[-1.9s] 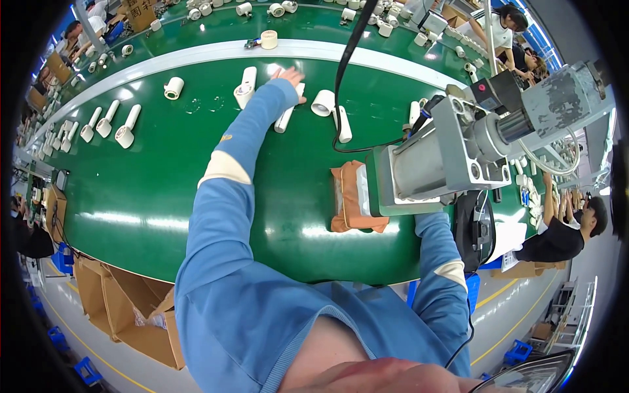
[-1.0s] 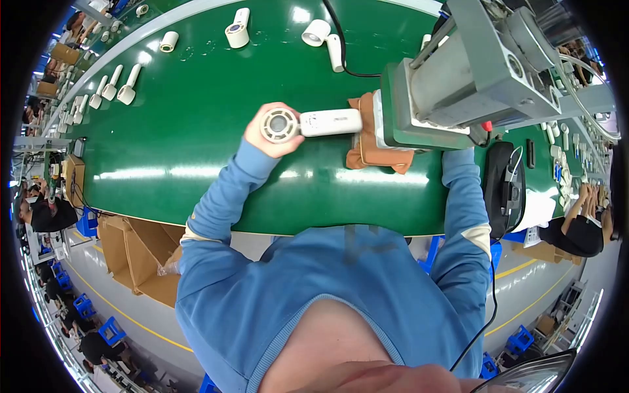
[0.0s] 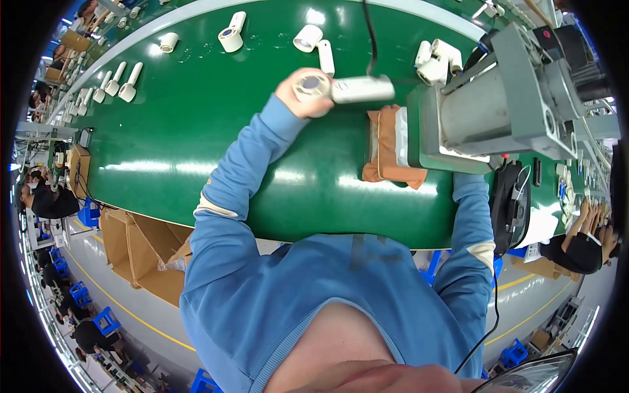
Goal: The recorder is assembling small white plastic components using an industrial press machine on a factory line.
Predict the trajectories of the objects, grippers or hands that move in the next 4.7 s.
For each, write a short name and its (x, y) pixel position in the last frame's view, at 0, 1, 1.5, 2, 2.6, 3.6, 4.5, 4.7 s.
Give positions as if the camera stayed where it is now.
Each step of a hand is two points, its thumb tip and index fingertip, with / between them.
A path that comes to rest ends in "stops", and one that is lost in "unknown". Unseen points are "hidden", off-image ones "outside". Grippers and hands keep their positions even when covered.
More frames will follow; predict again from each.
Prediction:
white handheld fan: (339, 88) (142, 67) stops
white handheld fan: (316, 46) (290, 62) (268, 141) (352, 142) (351, 140) (254, 35) (202, 74) (202, 74)
white handheld fan: (429, 65) (429, 65) (429, 65) (429, 65) (429, 65) (429, 65) (273, 138) (270, 137)
left hand: (324, 107)/(323, 79) (285, 65)/(274, 48) (257, 153)/(252, 128) (346, 151)/(342, 121) (353, 150)/(357, 118) (291, 33)/(259, 22) (284, 149)/(273, 132) (284, 148)/(266, 124)
right hand: (490, 145)/(478, 125) (475, 118)/(463, 105) (491, 120)/(472, 99) unknown

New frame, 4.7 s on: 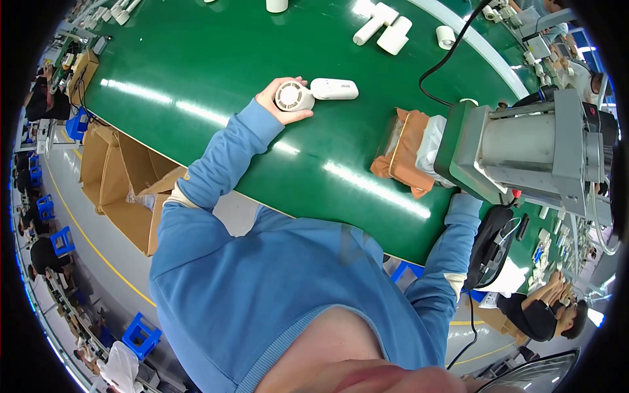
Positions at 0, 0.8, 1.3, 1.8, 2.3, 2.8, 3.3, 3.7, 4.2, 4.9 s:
white handheld fan: (314, 93) (372, 127) (386, 134) (319, 7) (189, 34) (185, 35) (185, 35) (185, 35) (187, 31) outside
white handheld fan: (394, 35) (394, 35) (394, 35) (394, 35) (394, 35) outside outside (281, 78) (272, 90) (272, 90)
white handheld fan: (375, 23) (375, 23) (375, 23) (375, 23) (375, 23) (375, 23) outside (271, 55) (249, 77) (249, 77)
left hand: (308, 114)/(300, 84) (345, 137)/(356, 104) (374, 143)/(388, 117) (324, 28)/(311, 10) (201, 41)/(174, 39) (328, 18)/outside (302, 14)/(284, 3) (270, 97)/(252, 67) (199, 34)/(188, 33) (259, 101)/(246, 73)

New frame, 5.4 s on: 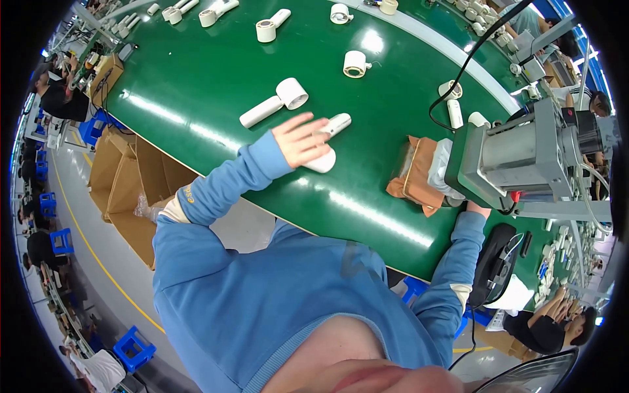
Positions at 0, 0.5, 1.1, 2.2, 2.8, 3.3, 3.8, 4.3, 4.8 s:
white handheld fan: (326, 142) (331, 156) (342, 161) (413, 150) (398, 97) (314, 16) stops
white handheld fan: (452, 101) (452, 101) (452, 101) (452, 101) (452, 101) (452, 101) (367, 78) (408, 149) (415, 146)
left hand: (311, 148)/(322, 142) (341, 179)/(324, 154) (334, 178)/(322, 145) (382, 162)/(398, 142) (384, 115)/(390, 90) (376, 42)/(386, 31) (335, 94)/(334, 67) (383, 164)/(392, 133) (384, 163)/(404, 141)
right hand: (469, 182)/(479, 176) (465, 185)/(473, 175) (471, 178)/(473, 167) (480, 176)/(475, 162) (462, 182)/(476, 171) (468, 183)/(471, 172) (501, 192)/(498, 170) (472, 181)/(484, 166) (471, 182)/(481, 169)

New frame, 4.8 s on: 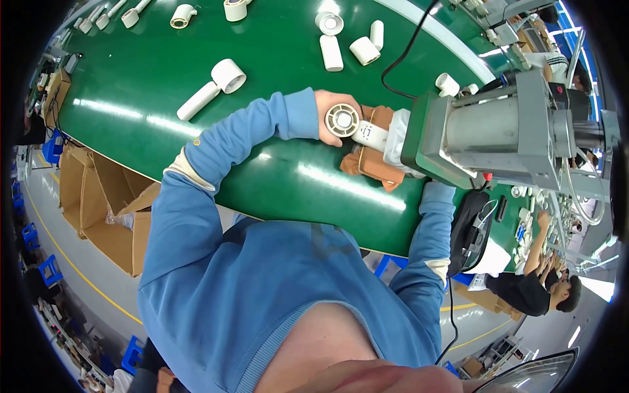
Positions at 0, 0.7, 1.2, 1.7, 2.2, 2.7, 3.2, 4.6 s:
white handheld fan: (356, 126) outside stops
white handheld fan: (330, 39) (311, 40) (277, 66) (293, 115) (355, 125) (357, 92) (332, 29) (244, 4)
white handheld fan: (369, 44) (369, 44) (369, 44) (369, 44) (369, 44) (369, 44) (369, 44) (304, 115)
left hand: (336, 138)/(357, 112) (321, 3)/outside (278, 82)/(277, 58) (270, 134)/(272, 101) (342, 138)/(352, 109) (336, 107)/(345, 78) (327, 38)/(312, 21) (273, 128)/(279, 99)
right hand: (440, 146)/(451, 132) (460, 157)/(451, 145) (444, 137)/(453, 130) (437, 147)/(447, 138) (432, 145)/(445, 139) (436, 142)/(437, 138) (464, 144)/(462, 127) (466, 149)/(457, 128)

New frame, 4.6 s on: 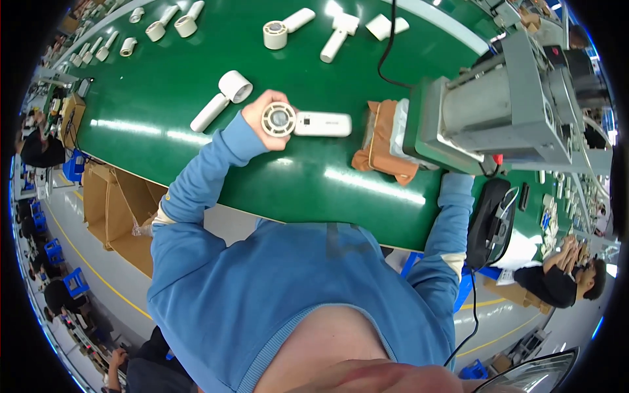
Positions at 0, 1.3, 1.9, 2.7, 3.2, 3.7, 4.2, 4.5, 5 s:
white handheld fan: (305, 122) (212, 8) (208, 13) stops
white handheld fan: (339, 36) (339, 36) (278, 10) (351, 116) (375, 129) (383, 60) (329, 44) stops
white handheld fan: (386, 27) (386, 27) (386, 27) (386, 27) (386, 27) (386, 27) (294, 11) (265, 18) (354, 131)
left hand: (284, 138)/(286, 109) (233, 20)/(215, 16) (284, 27)/(286, 13) (331, 137)/(323, 102) (358, 154)/(359, 116) (350, 81)/(345, 54) (283, 15)/(272, 5) (256, 24)/(260, 9) (311, 145)/(324, 148)
right hand: (480, 142)/(469, 121) (456, 145)/(469, 142) (479, 172)/(475, 155) (479, 145)/(468, 126) (472, 147)/(461, 131) (457, 167)/(460, 165) (455, 144)/(451, 137) (449, 151)/(453, 145) (449, 162)/(454, 161)

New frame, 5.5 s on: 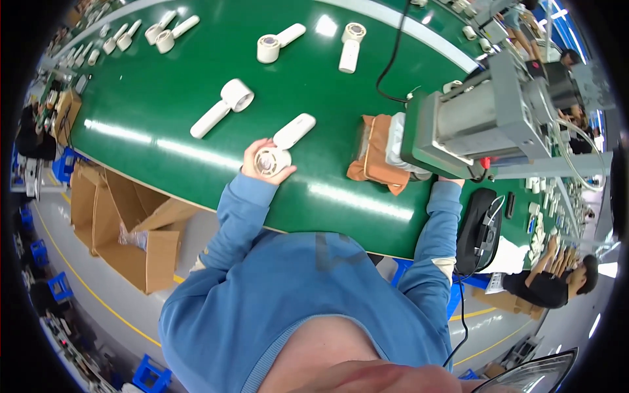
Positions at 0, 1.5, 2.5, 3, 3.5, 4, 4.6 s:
white handheld fan: (283, 147) (359, 137) (310, 37) stops
white handheld fan: (351, 46) (351, 46) (285, 40) (296, 109) (354, 142) (357, 135) (300, 24)
left hand: (292, 169)/(269, 144) (344, 152)/(356, 128) (272, 24)/(285, 18) (285, 114)/(278, 85) (351, 154)/(348, 124) (342, 142)/(356, 118) (353, 31)/(360, 23)
right hand: (430, 154)/(435, 146) (468, 156)/(452, 140) (466, 193)/(459, 177) (474, 154)/(459, 128) (470, 147)/(457, 134) (467, 158)/(453, 138) (467, 182)/(461, 166)

